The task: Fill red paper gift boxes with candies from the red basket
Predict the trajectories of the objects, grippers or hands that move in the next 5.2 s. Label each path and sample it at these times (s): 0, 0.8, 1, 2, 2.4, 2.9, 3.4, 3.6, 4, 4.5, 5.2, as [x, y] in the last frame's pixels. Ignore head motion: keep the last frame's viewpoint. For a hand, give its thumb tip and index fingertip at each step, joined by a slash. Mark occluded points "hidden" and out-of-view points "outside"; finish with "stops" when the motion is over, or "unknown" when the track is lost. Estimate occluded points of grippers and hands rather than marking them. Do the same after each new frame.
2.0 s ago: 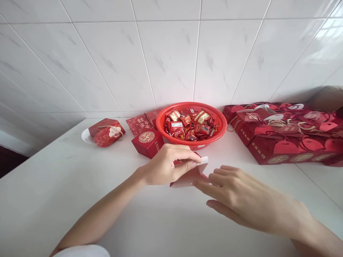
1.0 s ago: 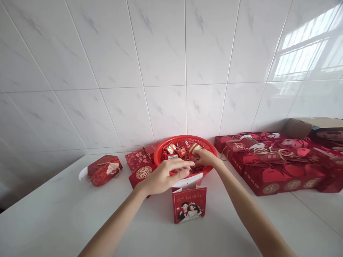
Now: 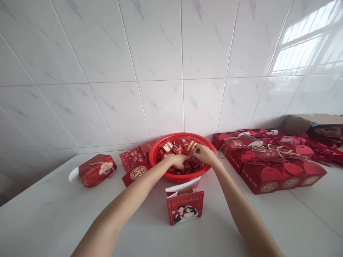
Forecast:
handful of red wrapped candies: hidden [181, 146] [179, 144] [182, 147] [189, 148] [195, 147] [193, 147] [193, 148] [194, 147] [191, 146] [194, 148]
left hand: [182, 172]/[190, 167] [186, 151]/[186, 145] [185, 147]/[184, 141] [186, 149]/[188, 142] [180, 149]/[186, 134] [180, 147]/[184, 136] [184, 170]/[190, 165] [185, 173]/[190, 168] [187, 154]/[185, 155] [188, 144]/[186, 146] [173, 178]/[175, 173]
right hand: [194, 153]/[193, 150] [191, 146]/[193, 149] [194, 147]/[193, 143] [184, 154]/[187, 148] [188, 151]/[190, 146] [191, 146]/[194, 145] [190, 148]/[194, 148] [190, 148]/[194, 147] [191, 147]/[195, 146] [190, 147]/[193, 148] [189, 145]/[189, 145]

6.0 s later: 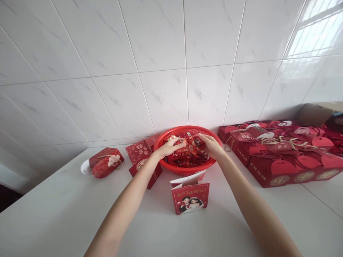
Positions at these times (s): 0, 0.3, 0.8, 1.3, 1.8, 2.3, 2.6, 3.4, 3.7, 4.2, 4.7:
red paper gift box with wedding couple picture: [190, 196] [190, 196] [190, 196] [190, 196] [190, 196] [190, 196] [190, 196] [190, 190] [192, 190] [197, 191] [191, 183]
handful of red wrapped candies: [200, 139] [200, 140] [198, 139] [201, 134] [204, 131] [210, 134] [207, 141] [203, 139] stops
left hand: [186, 145]/[186, 141] [184, 144]/[186, 141] [181, 142]/[182, 141] [176, 146]/[182, 149] [175, 160]/[182, 166] [182, 187]/[187, 190] [184, 188]/[192, 184] [185, 173]/[195, 176] [187, 190]/[194, 171] [190, 212]/[202, 184] [184, 177]/[191, 178]
right hand: [195, 132]/[193, 137] [195, 134]/[193, 137] [193, 135]/[192, 138] [199, 131]/[199, 136] [201, 130]/[202, 135] [202, 131]/[207, 137] [200, 141]/[206, 141] [198, 133]/[198, 136] stops

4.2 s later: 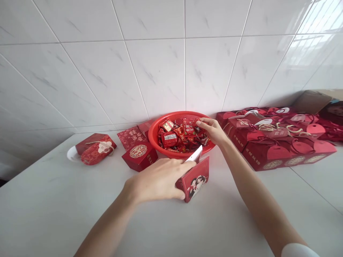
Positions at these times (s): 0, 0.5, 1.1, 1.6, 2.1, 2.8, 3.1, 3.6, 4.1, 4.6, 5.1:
red paper gift box with wedding couple picture: [194, 176] [188, 170] [189, 175] [190, 175] [189, 174] [192, 180] stops
handful of red wrapped candies: [200, 126] [200, 125] [202, 125] [203, 122] [199, 131] [199, 132] [199, 134] [191, 130] [193, 129] [195, 125] [189, 139]
left hand: [188, 198]/[199, 171] [182, 164]/[189, 165] [176, 185]/[195, 178] [175, 185]/[192, 184] [175, 184]/[188, 186] [176, 190]/[201, 182] [175, 191]/[200, 181] [177, 191]/[201, 182] [176, 191]/[202, 180] [175, 192]/[202, 181] [176, 192]/[201, 183]
right hand: [196, 122]/[196, 125] [196, 120]/[195, 124] [196, 120]/[197, 123] [197, 117]/[201, 123] [194, 133]/[195, 130] [200, 136]/[197, 133] [202, 139]/[197, 137] [188, 134]/[185, 133] [190, 133]/[190, 134] [192, 126]/[191, 125] [185, 148]/[193, 145]

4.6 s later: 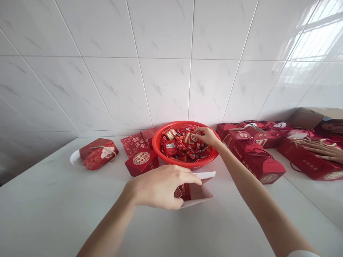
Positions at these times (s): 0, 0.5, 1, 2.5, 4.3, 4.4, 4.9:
handful of red wrapped candies: [197, 135] [191, 148] [183, 139] [182, 138] [220, 163] [221, 156] hidden
right hand: [194, 135]/[193, 134] [187, 156]/[195, 154] [179, 143]/[178, 146] [176, 138]/[177, 141] [199, 157]/[200, 160] [206, 134]/[210, 152] [194, 133]/[204, 152]

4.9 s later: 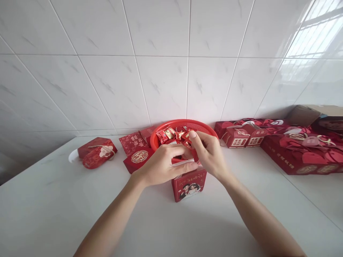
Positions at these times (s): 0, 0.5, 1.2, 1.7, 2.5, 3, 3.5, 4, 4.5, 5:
red candy with yellow label: [194, 153] [193, 151] [195, 148] [192, 148] [186, 142] [183, 147] [185, 146] [187, 147] [192, 144] [199, 156]
left hand: [197, 165]/[194, 165] [190, 152]/[180, 165] [190, 151]/[189, 149] [188, 149]/[189, 151] [191, 147]/[184, 157] [187, 150]/[187, 154] [184, 141]/[184, 150] [185, 139]/[184, 152] [189, 144]/[192, 145] [185, 165]/[186, 166]
right hand: [190, 130]/[201, 149] [193, 132]/[203, 150] [195, 148]/[205, 154] [191, 149]/[194, 151] [179, 158]/[187, 158] [184, 156]/[189, 159] [187, 151]/[190, 155] [193, 142]/[198, 151] [192, 151]/[199, 157] [201, 155]/[210, 161]

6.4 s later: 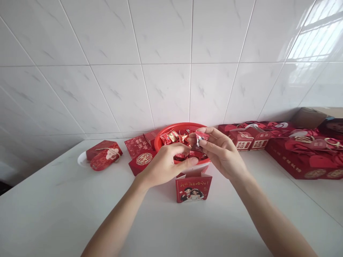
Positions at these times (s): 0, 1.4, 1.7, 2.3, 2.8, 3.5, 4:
dark red candy with white lettering: [197, 140] [193, 143] [194, 142] [192, 149] [190, 149] [190, 147] [188, 147]
left hand: [198, 159]/[196, 159] [193, 150]/[198, 155] [193, 152]/[192, 164] [192, 146]/[179, 161] [189, 143]/[170, 159] [187, 142]/[172, 158] [187, 141]/[173, 157]
right hand: [199, 141]/[198, 134] [194, 149]/[198, 152] [194, 151]/[197, 155] [188, 163]/[194, 164] [189, 157]/[201, 166] [190, 158]/[199, 167] [185, 159]/[202, 167]

